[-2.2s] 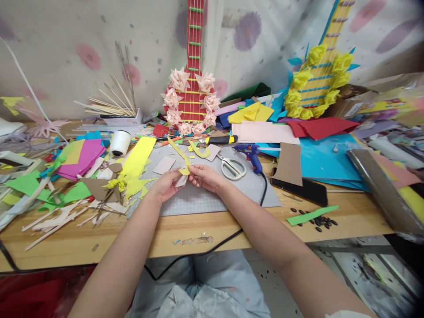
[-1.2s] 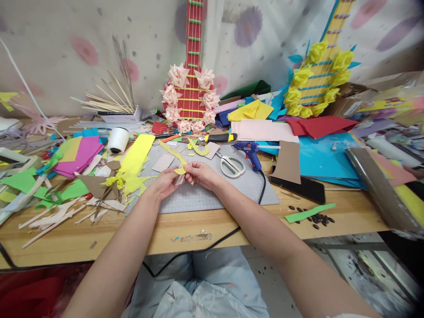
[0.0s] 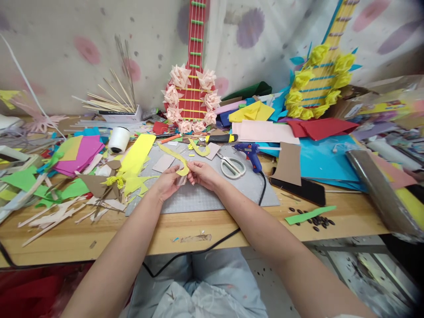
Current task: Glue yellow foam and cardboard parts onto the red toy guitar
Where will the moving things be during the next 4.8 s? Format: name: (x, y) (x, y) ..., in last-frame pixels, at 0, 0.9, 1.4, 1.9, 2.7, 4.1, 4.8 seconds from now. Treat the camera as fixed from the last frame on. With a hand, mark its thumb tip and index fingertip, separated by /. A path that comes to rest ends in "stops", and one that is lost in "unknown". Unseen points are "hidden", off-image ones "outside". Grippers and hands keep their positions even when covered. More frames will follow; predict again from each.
cardboard rectangle with yellow foam hook: (183, 172) (184, 170) (185, 169) (186, 168) (184, 168) (185, 160) (177, 160)
left hand: (189, 170)/(189, 169) (189, 168)/(187, 166) (191, 166)/(189, 166) (190, 165)/(188, 164) (188, 165)/(186, 164) (176, 156)/(176, 161) (175, 165)/(165, 161)
right hand: (185, 162)/(187, 170) (186, 164)/(189, 168) (187, 163)/(190, 168) (189, 162)/(189, 167) (187, 166)/(188, 168) (197, 159)/(199, 161) (200, 154)/(202, 149)

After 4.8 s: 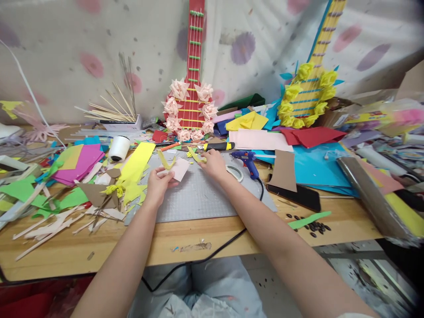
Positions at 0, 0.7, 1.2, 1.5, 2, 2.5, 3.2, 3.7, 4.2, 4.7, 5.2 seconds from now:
cardboard rectangle with yellow foam hook: (177, 168) (177, 169) (177, 172) (178, 176) (180, 171) (182, 172) (185, 177) (177, 171) (193, 165) stops
curved yellow foam hook: (195, 157) (200, 155) (189, 167) (182, 174) (180, 181) (179, 179) (183, 172) (183, 162) (170, 170) (165, 168) (170, 167)
blue hot glue gun: (247, 160) (247, 160) (247, 160) (247, 160) (247, 160) (247, 160) (247, 160) (247, 160) (247, 160) (247, 160) (254, 146)
left hand: (175, 173)/(165, 169) (174, 172)/(165, 169) (173, 174)/(165, 169) (178, 175)/(173, 169) (179, 175)/(175, 167) (181, 176)/(178, 168) (178, 175)/(171, 163) (171, 173)/(163, 164) (185, 170)/(183, 163) (176, 168)/(171, 165) (178, 172)/(178, 168)
right hand: (200, 162)/(201, 157) (202, 161)/(203, 162) (196, 174)/(196, 161) (194, 178)/(192, 167) (192, 181)/(189, 173) (192, 180)/(190, 171) (194, 174)/(195, 173) (197, 169)/(195, 169) (189, 179)/(183, 178) (240, 176)/(247, 181) (243, 153)/(243, 156)

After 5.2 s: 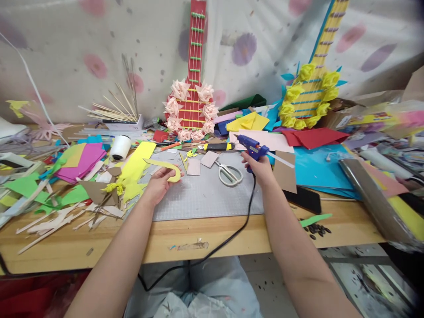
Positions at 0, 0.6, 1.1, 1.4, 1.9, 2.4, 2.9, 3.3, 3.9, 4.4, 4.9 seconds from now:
curved yellow foam hook: (169, 166) (171, 167) (172, 167) (172, 166) (172, 167) (173, 167) (172, 168) (171, 167) (159, 163) stops
blue hot glue gun: (252, 147) (208, 172) (208, 172) (207, 172) (207, 172) (208, 169) (208, 174) (245, 153) (244, 159) stops
left hand: (177, 171)/(177, 167) (179, 172)/(179, 168) (180, 173)/(180, 168) (181, 173)/(181, 168) (182, 174)/(182, 169) (182, 175)/(182, 170) (181, 174)/(182, 170) (178, 172)/(179, 169) (168, 166)/(167, 164) stops
right hand: (242, 154)/(242, 156) (205, 179)/(209, 182) (204, 180)/(209, 184) (203, 181)/(208, 183) (204, 179)/(209, 182) (204, 177)/(207, 178) (205, 183)/(213, 186) (236, 157)/(236, 164) (243, 166)/(251, 164) (197, 160)/(189, 154) (193, 159)/(194, 159)

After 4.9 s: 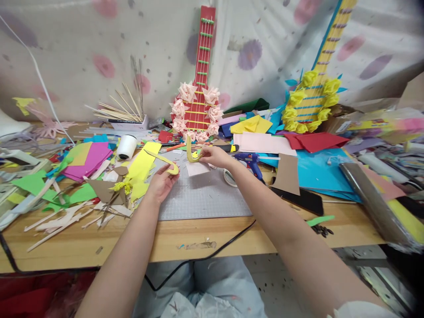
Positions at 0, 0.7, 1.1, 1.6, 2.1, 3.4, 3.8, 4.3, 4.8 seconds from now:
cardboard rectangle with yellow foam hook: (195, 164) (193, 168) (199, 175) (201, 168) (195, 174) stops
curved yellow foam hook: (167, 162) (177, 165) (183, 168) (179, 168) (177, 167) (176, 169) (177, 169) (178, 168) (184, 175)
left hand: (175, 166)/(174, 164) (185, 171)/(185, 169) (189, 178)/(190, 174) (185, 175)/(188, 172) (184, 173)/(185, 169) (187, 175)/(187, 170) stops
right hand: (200, 160)/(200, 160) (195, 173)/(198, 160) (205, 191)/(191, 159) (201, 186)/(198, 155) (197, 192)/(194, 158) (196, 194)/(191, 163) (196, 195)/(191, 163) (196, 194)/(191, 161) (201, 185)/(191, 168)

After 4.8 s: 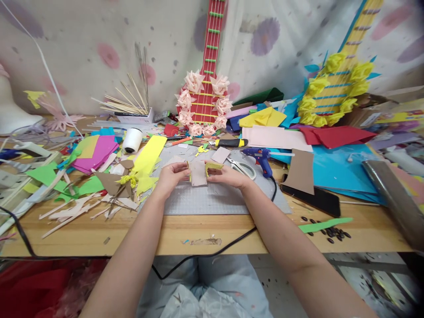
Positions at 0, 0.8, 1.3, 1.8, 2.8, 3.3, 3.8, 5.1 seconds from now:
right hand: (207, 180)/(197, 162) (202, 171)/(198, 164) (203, 170)/(198, 164) (204, 169)/(202, 163) (204, 167)/(204, 162) (199, 168)/(200, 165) stops

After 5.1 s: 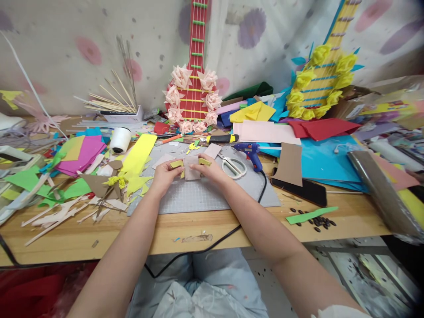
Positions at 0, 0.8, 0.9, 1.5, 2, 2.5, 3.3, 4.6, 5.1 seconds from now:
cardboard rectangle with yellow foam hook: (193, 169) (191, 168) (191, 169) (191, 168) (192, 169) (192, 167) (191, 166) (182, 161) (185, 162)
curved yellow foam hook: (178, 164) (180, 166) (180, 166) (181, 167) (182, 166) (182, 162) (185, 156) (183, 151) hidden
left hand: (187, 168)/(184, 161) (186, 169)/(182, 162) (186, 169)/(182, 162) (187, 169)/(183, 163) (186, 168)/(181, 162) (182, 164)/(181, 161) (178, 158)/(192, 159) (186, 169)/(177, 151) (189, 170)/(180, 153)
right hand: (190, 166)/(191, 160) (195, 169)/(195, 165) (195, 169)/(196, 165) (194, 170)/(194, 165) (194, 169)/(195, 165) (198, 167)/(197, 164) (197, 164)/(195, 164) (188, 170)/(189, 162) (190, 169)/(192, 172)

